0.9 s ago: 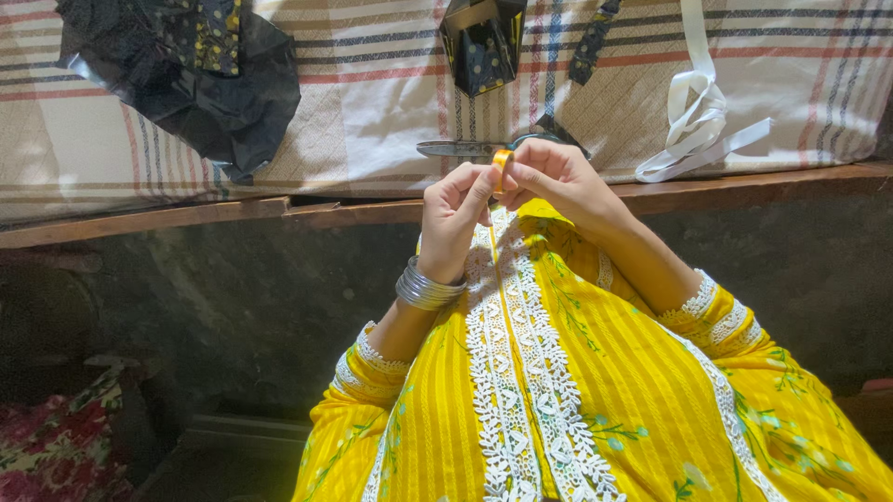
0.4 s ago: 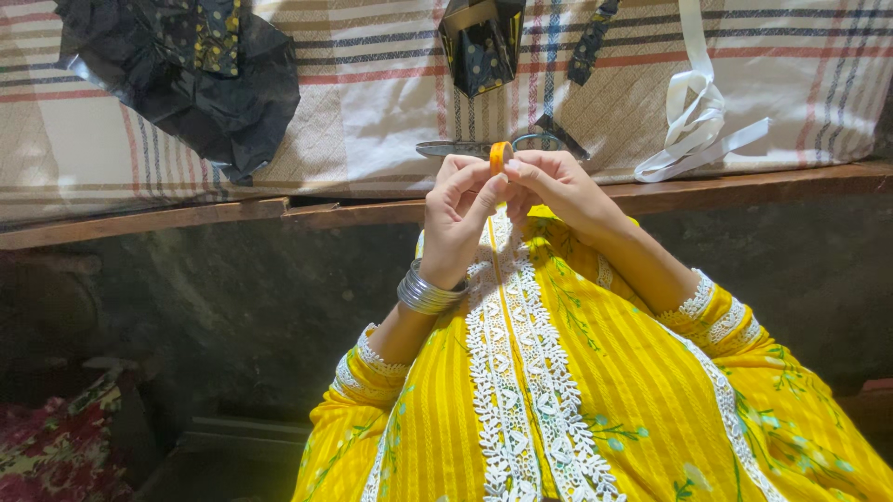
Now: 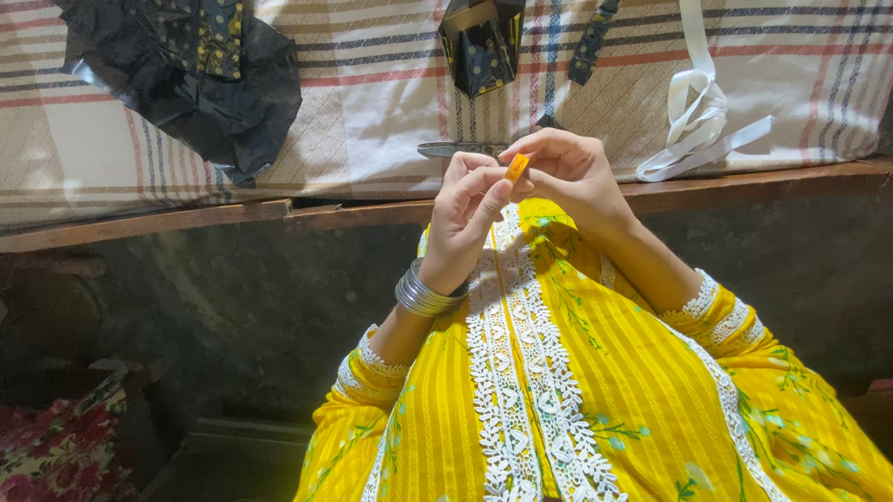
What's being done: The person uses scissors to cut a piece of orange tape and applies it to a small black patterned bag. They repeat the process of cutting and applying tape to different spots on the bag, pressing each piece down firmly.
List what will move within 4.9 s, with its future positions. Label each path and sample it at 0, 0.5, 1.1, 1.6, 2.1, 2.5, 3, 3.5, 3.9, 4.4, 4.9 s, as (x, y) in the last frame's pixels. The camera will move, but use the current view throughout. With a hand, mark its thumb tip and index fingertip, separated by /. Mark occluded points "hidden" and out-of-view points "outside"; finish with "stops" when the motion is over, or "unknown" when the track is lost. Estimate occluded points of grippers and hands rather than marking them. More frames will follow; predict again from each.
small orange tape roll: (518, 167) (515, 171) (508, 172) (505, 167) (514, 166) (492, 163) (451, 148) (407, 74) outside stops
left hand: (505, 189)/(520, 184) (501, 182)/(507, 189) (487, 173)/(505, 185) (511, 191)/(509, 179) (511, 192)/(508, 175) (497, 197)/(488, 167) (468, 190)/(452, 134) (414, 156)/(400, 117) (398, 137)/(396, 131) (370, 75)/(366, 67) (414, 85)/(411, 83)
right hand: (521, 174)/(510, 154) (520, 179)/(508, 159) (511, 185)/(498, 165) (514, 178)/(515, 155) (528, 140)/(526, 135) (541, 113)/(532, 116) (493, 182)/(490, 168) (472, 208)/(473, 204) (496, 199)/(498, 191) (509, 187)/(522, 179) (476, 163)/(463, 149)

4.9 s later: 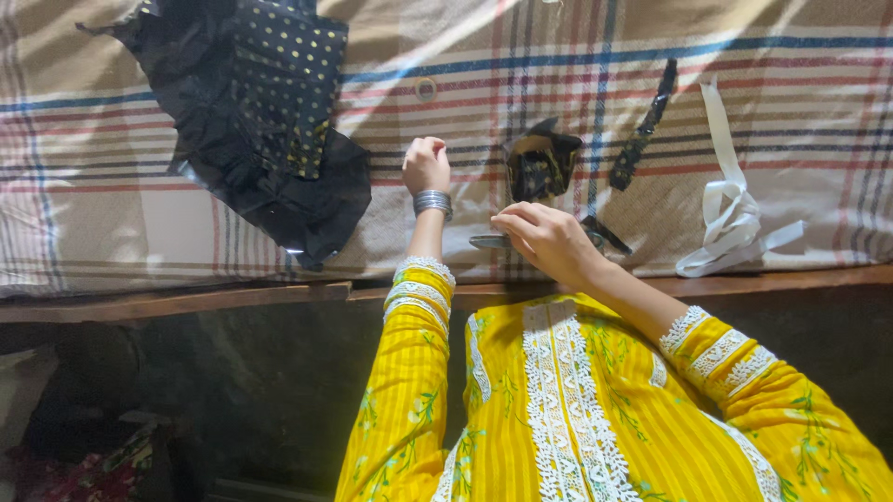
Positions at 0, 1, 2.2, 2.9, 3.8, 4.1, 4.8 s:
small orange tape roll: (426, 89) hidden (534, 227) hidden (505, 281) (494, 272) (476, 275)
scissors with teal handles: (498, 241) (498, 241) (498, 241) (498, 241) (498, 241) (498, 241) (525, 238)
left hand: (442, 148)/(440, 146) (467, 176)/(465, 163) (520, 220)/(513, 180) (520, 223)/(510, 218) (501, 244)/(507, 215) (485, 231)/(488, 201) (461, 232)/(460, 196)
right hand: (509, 234)/(498, 222) (507, 272)/(499, 259) (533, 199)/(529, 190) (532, 202)/(531, 196) (550, 207)/(550, 187) (564, 220)/(565, 200) (552, 221)/(543, 204)

